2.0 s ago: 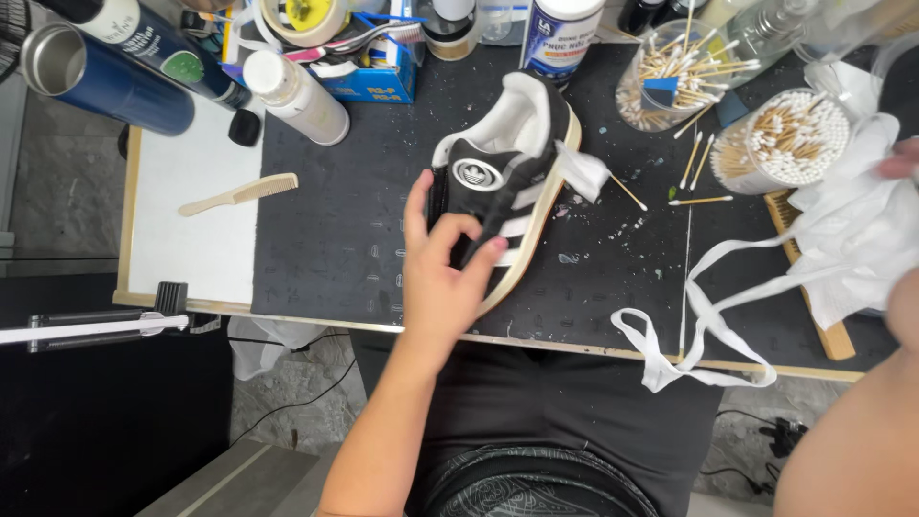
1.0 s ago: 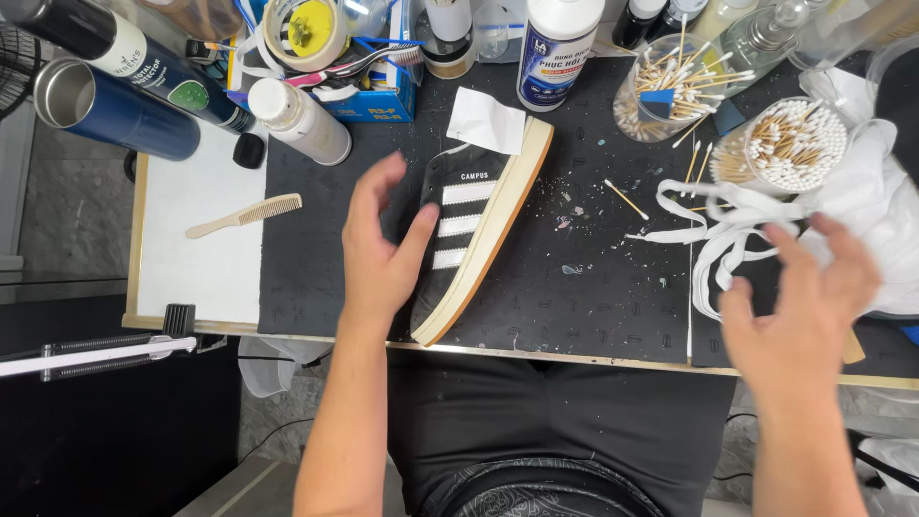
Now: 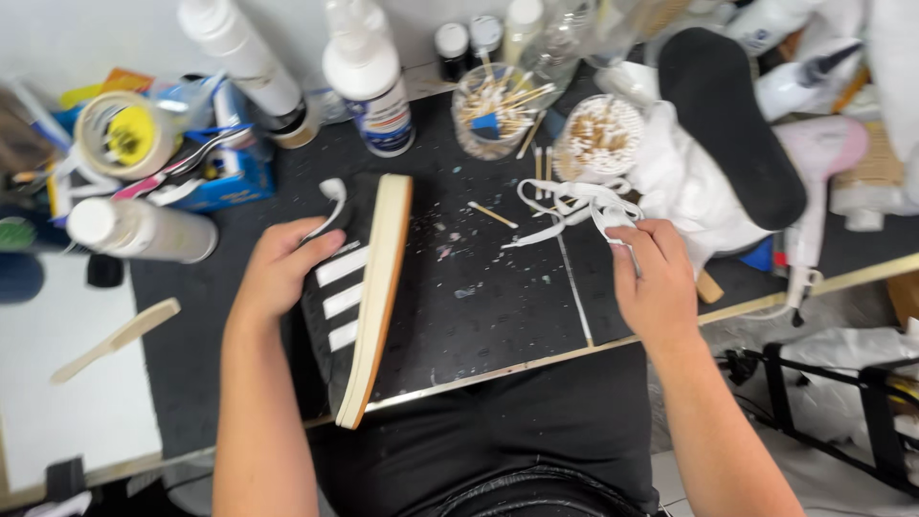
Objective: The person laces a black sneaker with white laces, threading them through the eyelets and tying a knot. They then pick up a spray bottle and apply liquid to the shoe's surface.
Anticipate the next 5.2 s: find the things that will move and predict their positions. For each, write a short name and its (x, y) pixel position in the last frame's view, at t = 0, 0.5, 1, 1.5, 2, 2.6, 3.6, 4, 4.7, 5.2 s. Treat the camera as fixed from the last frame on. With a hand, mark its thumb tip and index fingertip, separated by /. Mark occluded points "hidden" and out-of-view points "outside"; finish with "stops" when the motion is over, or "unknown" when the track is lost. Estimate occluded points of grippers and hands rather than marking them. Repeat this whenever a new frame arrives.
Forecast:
black sneaker with white stripes: (356, 294) (352, 313) (349, 319) (355, 336) (338, 333) (327, 307) (344, 290) (344, 283) stops
white shoelace: (586, 211) (571, 222) outside hidden hidden hidden hidden hidden hidden hidden
white spray bottle with blue label: (373, 92) (373, 92) (373, 92) (373, 92) (374, 72) (524, 185) (555, 324) (535, 307) (533, 299) (542, 303)
left hand: (343, 237)/(344, 245) (345, 241)/(328, 255) (339, 258)/(315, 245) (339, 290)/(309, 264) (292, 396)/(246, 367) (345, 353)/(292, 296) (366, 340)/(346, 310) (373, 338)/(360, 315) stops
right hand: (617, 247)/(614, 234) (584, 225)/(600, 212) outside unknown

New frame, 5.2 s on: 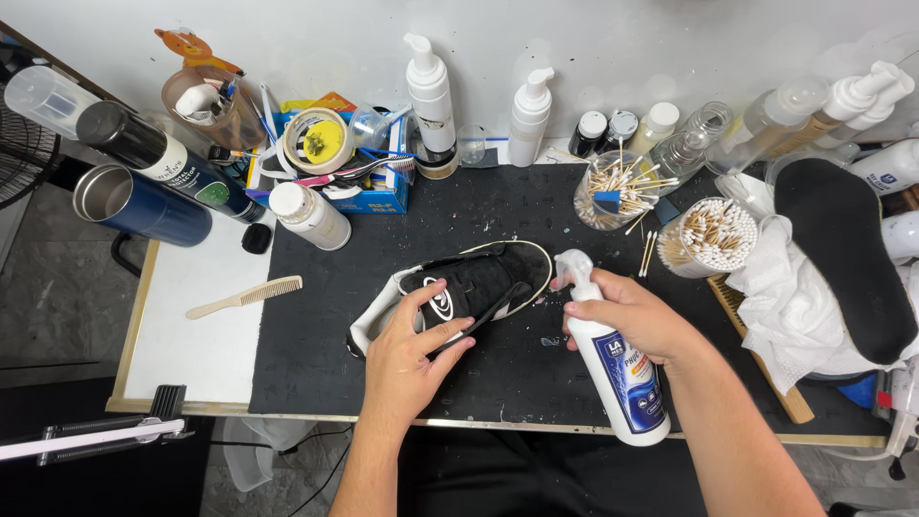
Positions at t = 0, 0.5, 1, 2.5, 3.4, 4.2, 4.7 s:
black sneaker with white stripes: (455, 294) (454, 294) (457, 288) (465, 273) (467, 261) (468, 253) (469, 253)
white spray bottle with blue label: (613, 362) (620, 368) (616, 383) (592, 362) (555, 406) (557, 360) (553, 345)
left hand: (473, 345)/(470, 320) (472, 343)/(467, 319) (467, 348)/(460, 306) (449, 294)/(433, 272) (463, 317)/(458, 287) (449, 303)/(418, 302) (450, 304)/(415, 302)
right hand: (569, 306)/(555, 285) (568, 319)/(553, 293) (581, 331)/(563, 302) (556, 321)/(545, 284) (517, 368)/(500, 328) (505, 344)/(493, 302) (505, 346)/(496, 299)

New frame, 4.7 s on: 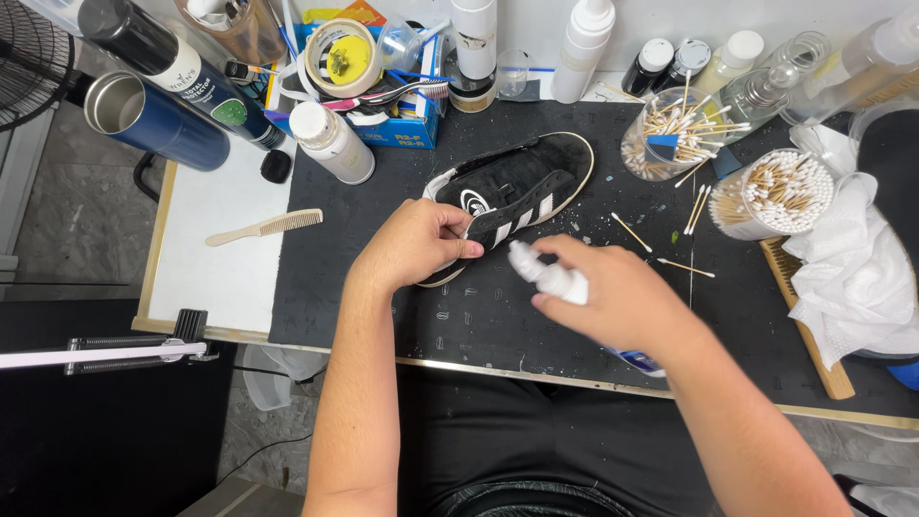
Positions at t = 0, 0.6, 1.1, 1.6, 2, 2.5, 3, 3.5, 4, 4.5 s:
white spray bottle with blue label: (592, 307) (535, 344) (523, 342) (564, 315) (572, 321) (571, 324) (570, 325) (580, 315) (540, 351) (529, 355)
right hand: (541, 305)/(535, 253) (544, 287)/(528, 252) (530, 289)/(514, 252) (583, 248)/(565, 219) (587, 250)/(565, 224) (592, 253)/(574, 227) (596, 254)/(576, 230) (603, 245)/(581, 221) (551, 285)/(535, 259) (531, 298)/(517, 266)

